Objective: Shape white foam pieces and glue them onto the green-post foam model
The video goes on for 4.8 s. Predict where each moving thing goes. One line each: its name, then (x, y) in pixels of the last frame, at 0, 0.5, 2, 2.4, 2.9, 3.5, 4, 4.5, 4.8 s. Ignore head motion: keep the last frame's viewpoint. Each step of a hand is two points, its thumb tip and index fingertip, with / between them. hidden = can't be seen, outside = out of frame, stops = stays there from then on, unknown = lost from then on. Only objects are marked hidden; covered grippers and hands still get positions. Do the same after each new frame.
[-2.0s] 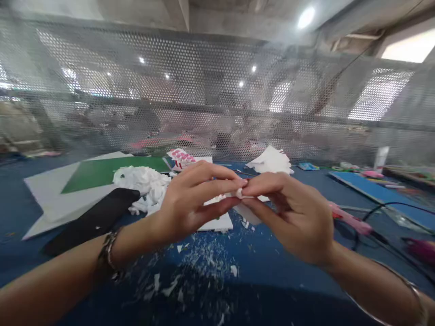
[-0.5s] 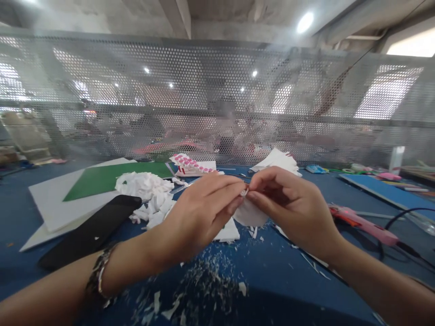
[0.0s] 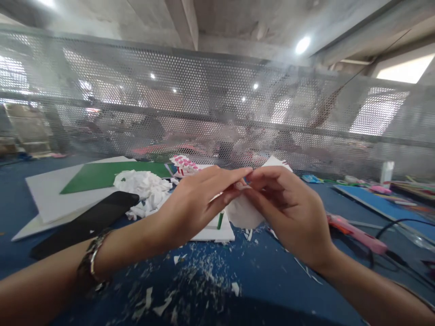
thin round white sheet: (245, 209) (245, 219) (245, 217) (242, 217) (245, 214) (246, 215) (238, 206) (238, 217) (239, 217)
left hand: (239, 193)/(255, 180) (244, 195)/(242, 193) (237, 197)/(239, 195) (235, 195)/(239, 196) (240, 184)/(242, 185) (242, 189)/(243, 186) (238, 184)/(233, 185) (238, 190)/(236, 190) (238, 188)/(238, 189)
right hand: (247, 191)/(248, 184) (246, 193)/(244, 191) (245, 196)/(253, 197) (242, 195)/(242, 193) (247, 185)/(249, 190) (246, 194)/(252, 180) (239, 194)/(237, 190) (242, 191)/(242, 194) (242, 190)/(244, 192)

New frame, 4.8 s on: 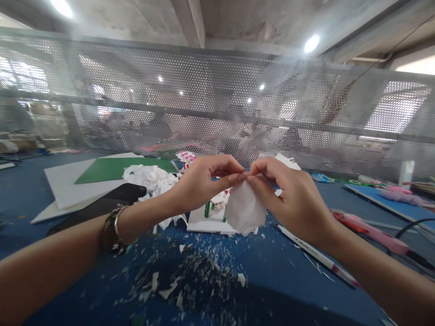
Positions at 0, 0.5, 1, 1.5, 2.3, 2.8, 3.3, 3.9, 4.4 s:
thin round white sheet: (245, 207) (246, 203) (252, 201) (253, 201) (251, 193) (238, 288) (240, 294) (230, 288) (230, 289)
left hand: (245, 178)/(245, 180) (246, 177)/(245, 178) (245, 175)/(247, 177) (246, 180)/(247, 181) (245, 176)/(252, 172) (240, 248)/(227, 225) (234, 272)/(247, 255) (223, 261)/(243, 245) (225, 257)/(234, 237)
right hand: (249, 180)/(251, 182) (243, 184)/(246, 179) (250, 178)/(245, 179) (250, 177)/(252, 181) (258, 177)/(255, 174) (251, 248)/(257, 254) (245, 275)/(240, 285) (245, 282)/(239, 302) (248, 267)/(248, 288)

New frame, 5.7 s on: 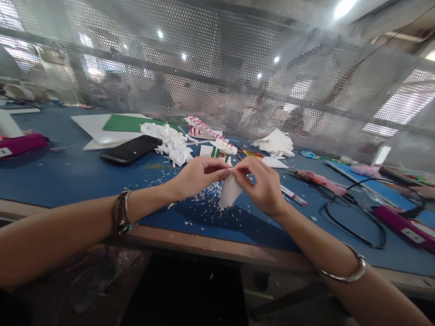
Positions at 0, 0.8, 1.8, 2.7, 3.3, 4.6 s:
left hand: (230, 173)/(234, 174) (227, 169)/(227, 173) (228, 170)/(225, 172) (228, 176)/(226, 179) (228, 179)/(228, 181) (227, 170)/(233, 170)
right hand: (236, 172)/(235, 178) (232, 176)/(225, 173) (230, 177)/(224, 174) (231, 176)/(232, 179) (229, 175)/(232, 177) (236, 170)/(240, 173)

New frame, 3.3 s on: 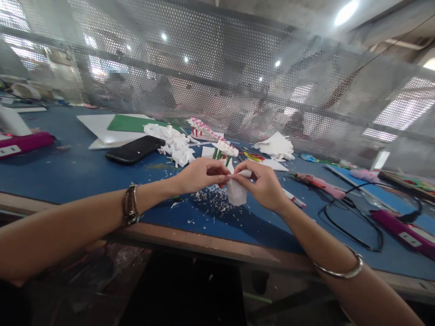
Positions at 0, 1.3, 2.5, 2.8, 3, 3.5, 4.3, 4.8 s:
thin round white sheet: (237, 190) (230, 183) (229, 178) (226, 181) (225, 182) stops
left hand: (229, 180)/(230, 182) (229, 171)/(235, 171) (230, 177)/(236, 172) (229, 172)/(233, 173) (227, 172)/(233, 173) (232, 175)/(235, 175) (228, 169)/(230, 171) (229, 170)/(230, 173)
right hand: (230, 176)/(234, 178) (238, 171)/(242, 174) (234, 175)/(236, 176) (233, 177)/(229, 168) (232, 176)/(230, 171) (232, 177)/(231, 172) (234, 179)/(227, 176) (232, 178)/(229, 172)

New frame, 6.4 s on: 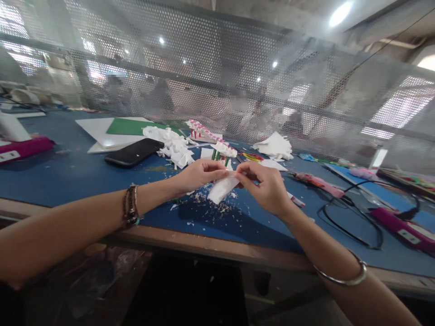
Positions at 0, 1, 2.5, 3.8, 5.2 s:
right hand: (237, 175)/(234, 178) (240, 179)/(228, 173) (233, 177)/(229, 170) (234, 177)/(232, 173) (235, 178)/(232, 179)

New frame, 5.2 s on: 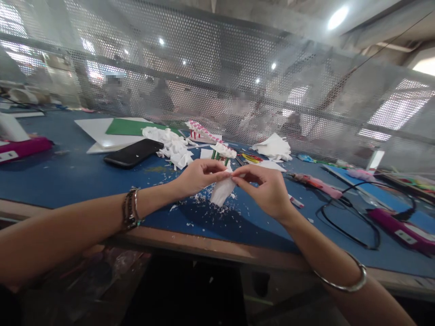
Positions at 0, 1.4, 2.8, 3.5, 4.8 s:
thin round white sheet: (223, 189) (224, 189) (226, 192) (224, 190) (229, 177)
left hand: (228, 176)/(227, 178) (228, 176)/(228, 179) (229, 179)/(231, 178) (228, 179)/(232, 178) (228, 183)/(238, 174)

